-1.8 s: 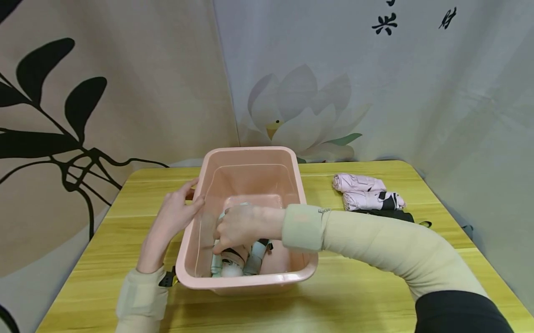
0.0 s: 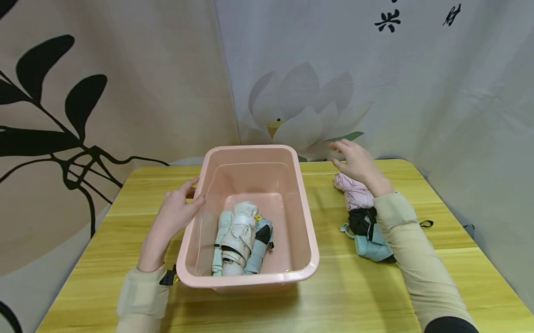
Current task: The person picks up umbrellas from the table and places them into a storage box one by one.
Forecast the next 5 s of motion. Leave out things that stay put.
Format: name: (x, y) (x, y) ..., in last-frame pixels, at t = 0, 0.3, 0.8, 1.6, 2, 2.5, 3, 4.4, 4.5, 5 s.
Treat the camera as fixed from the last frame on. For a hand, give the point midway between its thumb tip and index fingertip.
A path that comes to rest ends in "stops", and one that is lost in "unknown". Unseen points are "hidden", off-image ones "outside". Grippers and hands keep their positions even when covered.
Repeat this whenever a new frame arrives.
pink folded umbrella: (354, 183) (354, 183) (354, 183) (358, 180) (358, 180) (359, 181) (358, 180) (357, 177) (357, 176) (354, 172)
right hand: (324, 155) (335, 162) (345, 176) (343, 177) (342, 176) (342, 176) (341, 177) (341, 174) (341, 174) (338, 170)

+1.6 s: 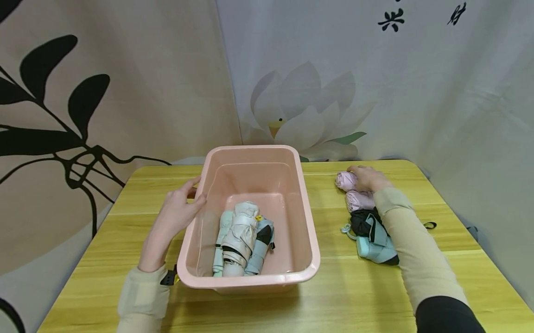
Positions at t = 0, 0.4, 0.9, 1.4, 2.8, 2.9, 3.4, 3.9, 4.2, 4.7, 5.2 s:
pink folded umbrella: (360, 181) (361, 181) (361, 182) (361, 181) (360, 178) (360, 177) (356, 173) (354, 169) (352, 167) (351, 164) (347, 158)
right hand: (345, 178) (344, 176) (344, 176) (344, 177) (343, 175) (343, 174) (340, 170) (337, 167) (336, 164) (335, 160) (332, 154)

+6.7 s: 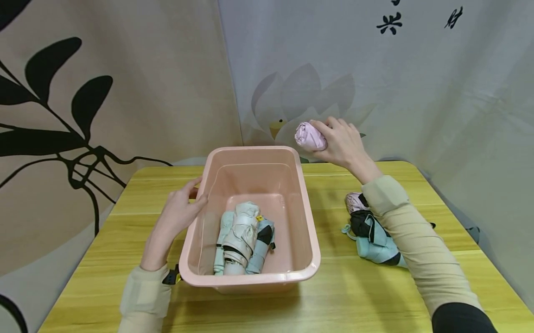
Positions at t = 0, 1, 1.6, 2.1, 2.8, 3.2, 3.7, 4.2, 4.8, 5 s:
pink folded umbrella: (323, 142) (299, 140) (281, 144) (265, 148) (251, 153) (247, 155) (248, 165) (252, 173) (259, 204) (259, 204)
right hand: (306, 139) (281, 139) (263, 144) (247, 149) (230, 154) (226, 156) (229, 166) (230, 177) (236, 165) (237, 162)

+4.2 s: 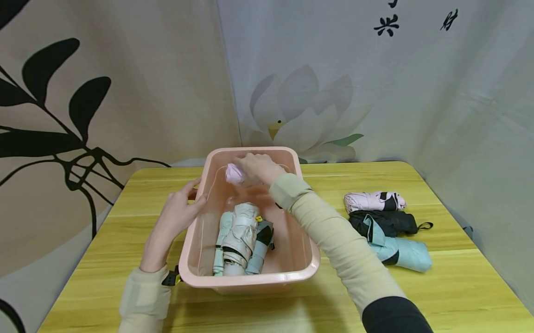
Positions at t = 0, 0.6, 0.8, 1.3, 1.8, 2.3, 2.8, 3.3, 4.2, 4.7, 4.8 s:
pink folded umbrella: (251, 174) (258, 204) stops
right hand: (229, 178) (235, 166) (236, 163) (246, 148) (280, 149) (317, 161) (339, 176) (355, 192) (358, 198) stops

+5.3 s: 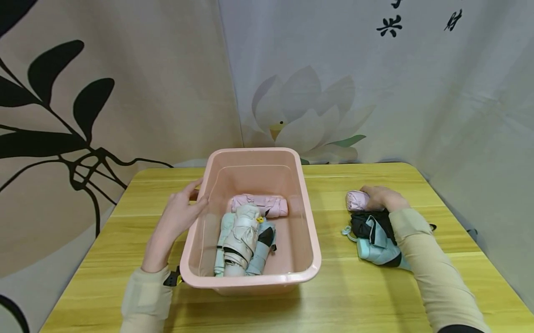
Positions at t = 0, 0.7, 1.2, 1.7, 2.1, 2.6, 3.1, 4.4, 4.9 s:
pink folded umbrella with black markings: (376, 201) (377, 201) (377, 201) (377, 201) (377, 201) (377, 201) (376, 199) (372, 192) (371, 190)
right hand: (357, 200) (357, 199) (357, 199) (355, 199) (355, 199) (355, 198) (354, 197) (351, 189) (349, 188)

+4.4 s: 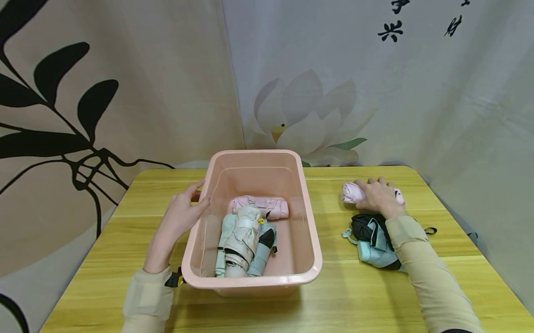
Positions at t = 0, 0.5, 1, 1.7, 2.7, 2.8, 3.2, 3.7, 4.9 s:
pink folded umbrella with black markings: (373, 194) (372, 192) (370, 189) (367, 186) (361, 180) (359, 179) (355, 174) (350, 167) (328, 155)
right hand: (351, 192) (350, 190) (349, 187) (346, 183) (339, 177) (338, 176) (334, 172) (328, 166) (304, 155)

